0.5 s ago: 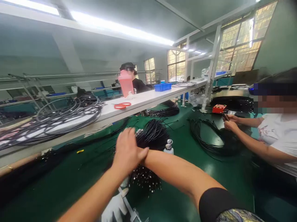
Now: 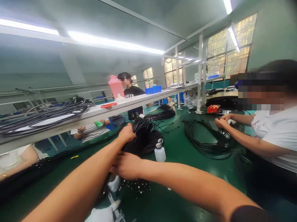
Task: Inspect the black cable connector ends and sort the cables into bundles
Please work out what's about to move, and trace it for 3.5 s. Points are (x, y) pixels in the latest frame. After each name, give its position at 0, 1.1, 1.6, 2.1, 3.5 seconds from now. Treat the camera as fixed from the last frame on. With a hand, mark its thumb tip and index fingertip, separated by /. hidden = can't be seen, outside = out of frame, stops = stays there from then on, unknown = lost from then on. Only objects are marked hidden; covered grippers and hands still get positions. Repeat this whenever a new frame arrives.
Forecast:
large bundle of black cables: (141, 133) (133, 129) (125, 132) (113, 133) hidden
right hand: (121, 172)/(117, 171) (142, 128)/(142, 127) (117, 148)/(136, 129) (100, 155)/(124, 125) outside

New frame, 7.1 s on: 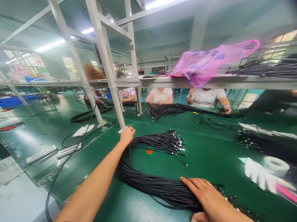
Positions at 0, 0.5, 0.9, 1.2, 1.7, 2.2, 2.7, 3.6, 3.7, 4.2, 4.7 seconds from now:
large bundle of black cables: (132, 176) (131, 172) (141, 176) (146, 173) (163, 172) (165, 171) (157, 161) (156, 171) (156, 171) (163, 170) (167, 177)
left hand: (136, 131)/(135, 131) (114, 110)/(111, 111) (155, 130)/(155, 124) (153, 184)/(155, 168) (164, 157)/(162, 153) (178, 143)/(169, 138) (187, 159)/(182, 148) (166, 156)/(161, 157) (170, 152)/(164, 153) (178, 158)/(170, 155) (183, 171)/(175, 167)
right hand: outside/(182, 179) (208, 221)/(190, 179) (203, 213)/(192, 182) (201, 195)/(192, 181) (189, 175)/(187, 165) (235, 194)/(235, 175) (221, 156)/(219, 143) (228, 179)/(222, 177) (228, 179)/(222, 176) (230, 179)/(224, 177) (207, 201)/(198, 180)

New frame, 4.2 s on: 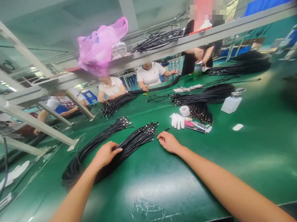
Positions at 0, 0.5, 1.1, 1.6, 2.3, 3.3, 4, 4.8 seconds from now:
large bundle of black cables: (104, 166) (99, 179) stops
small bunch of black cables: hidden (117, 150) (139, 173) (146, 171) (143, 168) (143, 164) (142, 163) (144, 164)
single black cable: hidden hidden hidden hidden (161, 149) (160, 148) (159, 166) (161, 179)
left hand: (121, 147)/(118, 148) (117, 158)/(114, 158) (147, 184)/(150, 185) (158, 170)/(161, 167) (153, 161)/(156, 163) (153, 161)/(152, 158) (153, 158)/(152, 156) (155, 161)/(153, 158)
right hand: (160, 139)/(157, 140) (134, 168)/(130, 157) (135, 164)/(133, 161) (155, 142)/(155, 139) (165, 139)/(164, 140) (162, 145)/(162, 145) (160, 153)/(160, 155) (158, 163)/(163, 166)

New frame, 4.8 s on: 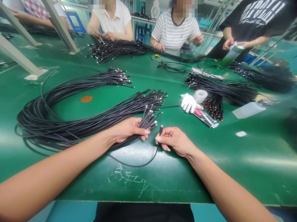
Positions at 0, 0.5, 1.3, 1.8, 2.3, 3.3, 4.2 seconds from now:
single black cable: (154, 155) (153, 150) (153, 151) (153, 151) (153, 151) (154, 148) (155, 146)
left hand: (151, 134)/(149, 130) (152, 141)/(150, 134) (152, 138)/(152, 133) (152, 135)/(152, 131) (151, 139)/(151, 134) (152, 135)/(152, 132) (152, 143)/(151, 137)
right hand: (156, 139)/(158, 142) (157, 134)/(156, 131) (155, 139)/(154, 135) (156, 136)/(158, 140) (154, 136)/(155, 130) (155, 136)/(157, 139) (154, 138)/(155, 138)

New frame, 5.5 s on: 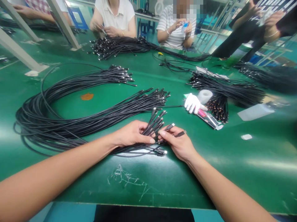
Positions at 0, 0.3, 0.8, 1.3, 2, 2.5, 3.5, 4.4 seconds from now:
left hand: (155, 143)/(154, 139) (155, 145)/(155, 140) (156, 134)/(156, 133) (156, 139)/(153, 134) (155, 136)/(153, 134) (157, 138)/(154, 136) (157, 138)/(155, 135) (156, 142)/(155, 139)
right hand: (161, 132)/(159, 133) (160, 133)/(161, 138) (165, 129)/(165, 134) (165, 129)/(164, 127) (163, 133)/(162, 128) (163, 132)/(161, 126) (161, 136)/(160, 130) (164, 128)/(161, 129)

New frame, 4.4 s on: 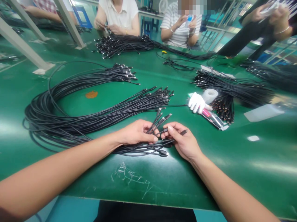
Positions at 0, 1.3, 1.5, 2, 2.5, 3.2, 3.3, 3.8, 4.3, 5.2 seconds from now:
left hand: (159, 141)/(158, 138) (161, 139)/(157, 136) (161, 137)/(158, 135) (161, 133)/(158, 136) (161, 138)/(158, 134) (161, 135)/(157, 133) (160, 135)/(158, 133) (159, 134)/(157, 132) (160, 134)/(157, 132) (161, 130)/(158, 132)
right hand: (168, 127)/(164, 128) (167, 130)/(164, 127) (166, 129)/(164, 129) (165, 129)/(165, 131) (168, 129)/(168, 124) (178, 128)/(176, 121) (178, 128)/(176, 121) (178, 126)/(176, 121) (177, 129)/(175, 123) (171, 131)/(170, 133)

